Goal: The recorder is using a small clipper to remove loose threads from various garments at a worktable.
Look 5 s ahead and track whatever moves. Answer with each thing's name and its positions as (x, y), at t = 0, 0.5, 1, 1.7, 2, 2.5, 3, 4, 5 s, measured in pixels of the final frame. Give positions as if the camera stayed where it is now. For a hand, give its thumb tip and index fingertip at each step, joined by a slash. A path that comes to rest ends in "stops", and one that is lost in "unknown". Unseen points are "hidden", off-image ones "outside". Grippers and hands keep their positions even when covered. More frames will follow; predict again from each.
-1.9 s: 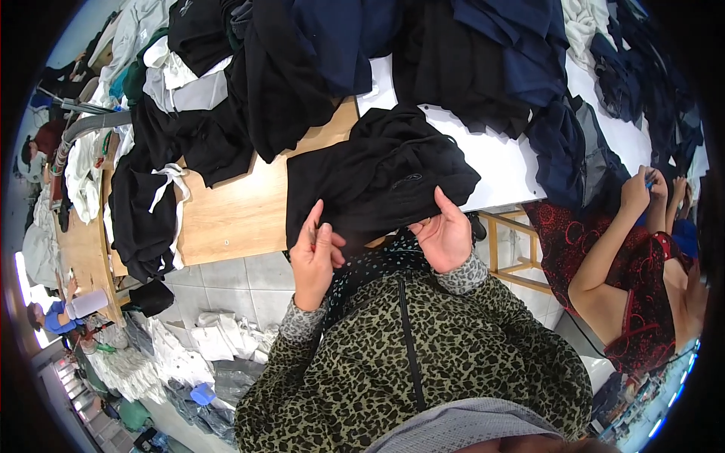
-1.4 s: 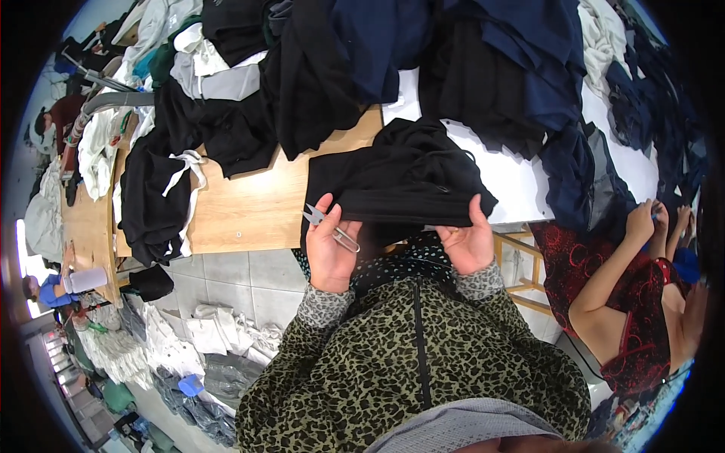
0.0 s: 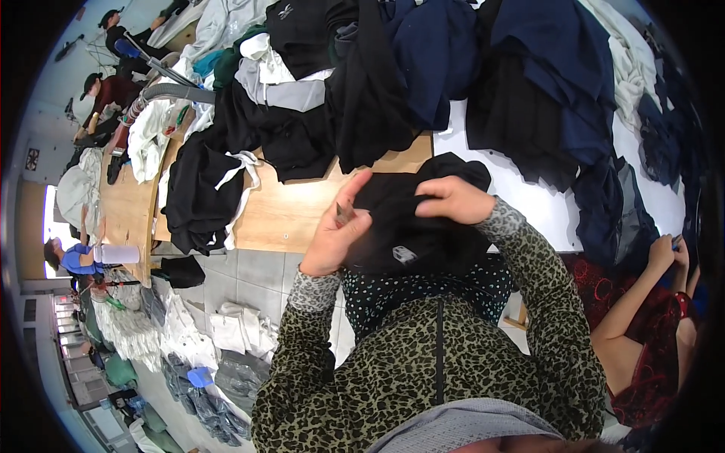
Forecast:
small metal thread clipper: (343, 215) (331, 210) (322, 204) (309, 195) (312, 197) (356, 219) (396, 239) (384, 211) (385, 223)
black pants with white logo: (413, 221) (416, 219) (426, 225) (430, 214) (424, 216) (425, 214) (448, 195) (460, 199) (453, 211)
left hand: (369, 216)/(362, 173) (350, 198)/(338, 172) (419, 201)/(423, 177) (330, 181)/(326, 163) (332, 184)/(329, 167) (347, 165)/(344, 148) (409, 222)/(420, 212) (391, 192)/(390, 178) (400, 215)/(402, 205)
right hand: (422, 203)/(420, 204) (504, 161)/(471, 195) (419, 197)/(424, 201) (524, 183)/(492, 216) (527, 183)/(492, 216) (465, 246)/(476, 251) (532, 185)/(523, 168) (549, 205)/(531, 193) (529, 207)/(509, 196)

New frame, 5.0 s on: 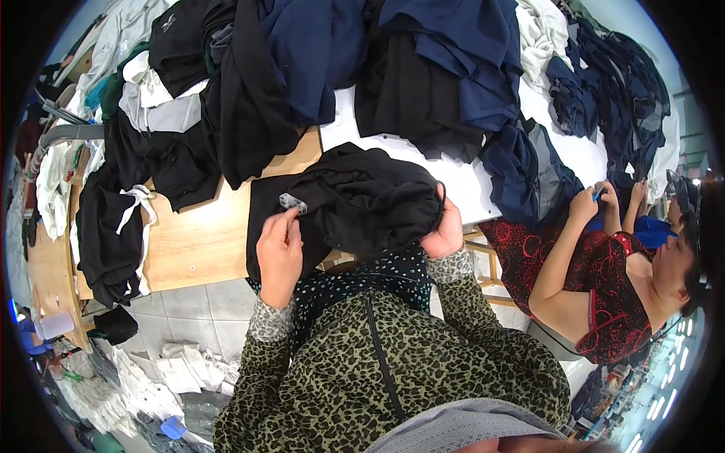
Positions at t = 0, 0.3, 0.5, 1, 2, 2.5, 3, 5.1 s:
small metal thread clipper: (288, 233) hidden hidden hidden hidden hidden (306, 224) hidden
black pants with white logo: (357, 204) (335, 204) (338, 203) (337, 205) (351, 200) (363, 215) (361, 216) (341, 183)
left hand: (301, 222)/(302, 211) (389, 233)/(386, 228) (395, 230)/(385, 222) (391, 220)/(385, 225) (374, 235)/(368, 226) (325, 219)/(318, 207) (325, 225)/(322, 226) unknown
right hand: (439, 186)/(414, 178) (427, 191)/(399, 185) (429, 193)/(407, 185) (414, 203)/(395, 195) (439, 204)/(436, 201) (437, 218)/(430, 197) (449, 218)/(442, 194) (470, 167)/(473, 150)

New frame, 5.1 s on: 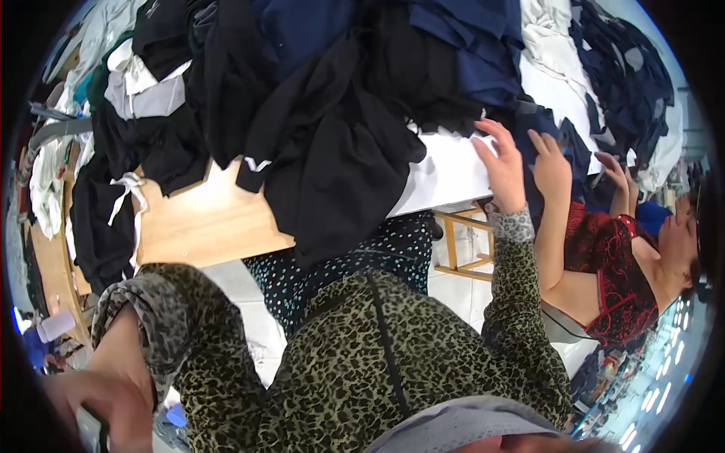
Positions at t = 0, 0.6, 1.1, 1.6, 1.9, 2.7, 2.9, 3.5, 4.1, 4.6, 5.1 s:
small metal thread clipper: hidden hidden hidden hidden hidden hidden (174, 317) (233, 235) (267, 197) (268, 218) (269, 237)
black pants with white logo: (340, 164) (340, 164) (340, 164) (327, 158) (335, 153) (369, 188) (379, 179) (380, 186) (364, 192) (341, 171) (351, 172)
right hand: (467, 140)/(470, 123) (439, 164)/(445, 147) (409, 162)/(421, 142) (405, 135)/(416, 112) (422, 94)/(412, 68) (452, 85)/(438, 93) (460, 83)/(447, 88) (470, 116)/(459, 96) (465, 133)/(457, 107) (458, 83)/(464, 71) (333, 244)/(332, 220)

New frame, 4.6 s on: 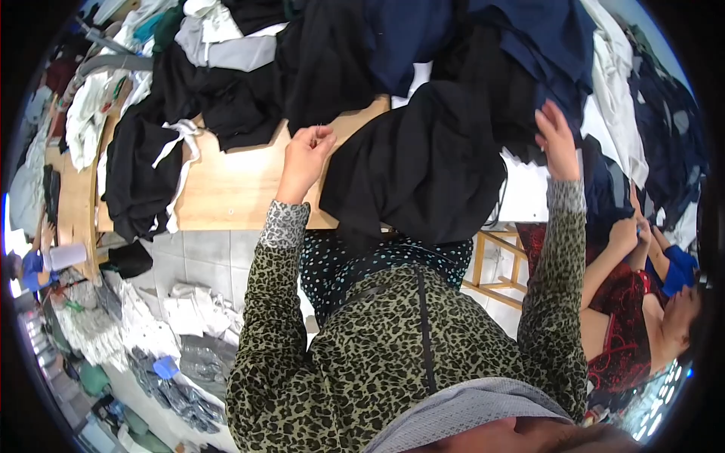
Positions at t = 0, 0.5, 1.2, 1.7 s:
small metal thread clipper: (331, 190) (325, 208) (375, 184) (427, 160)
black pants with white logo: (413, 164) (420, 167) (409, 163) (449, 170)
left hand: (332, 139)/(327, 134) (335, 214)/(329, 193) (274, 191)/(273, 189) (446, 193)/(454, 130)
right hand: (537, 115)/(542, 105) (390, 231)/(397, 208) (484, 169)/(503, 156) (483, 207)/(486, 195)

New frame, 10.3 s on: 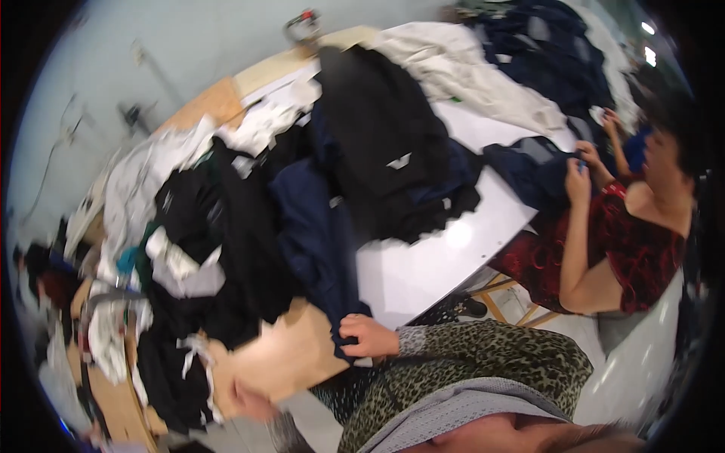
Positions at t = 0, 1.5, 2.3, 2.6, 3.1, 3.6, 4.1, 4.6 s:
small metal thread clipper: hidden (258, 384) (239, 390) (263, 382) (314, 363) (377, 332) (375, 332) hidden
navy blue pants: (317, 243) (318, 302) (310, 310) (315, 302) stops
left hand: (243, 375)/(243, 370) (246, 368)/(249, 371) (222, 373)/(225, 374) (256, 355)/(252, 352) (357, 298)/(351, 296) (371, 328)/(370, 315) (371, 330)/(367, 318) (379, 327)/(373, 318)
right hand: (352, 343)/(357, 333) (410, 254)/(412, 256) (408, 248)/(405, 250) (395, 266)/(393, 259) (380, 318)/(375, 317) (383, 287)/(378, 289) (391, 284)/(394, 270) (381, 306)/(383, 281)

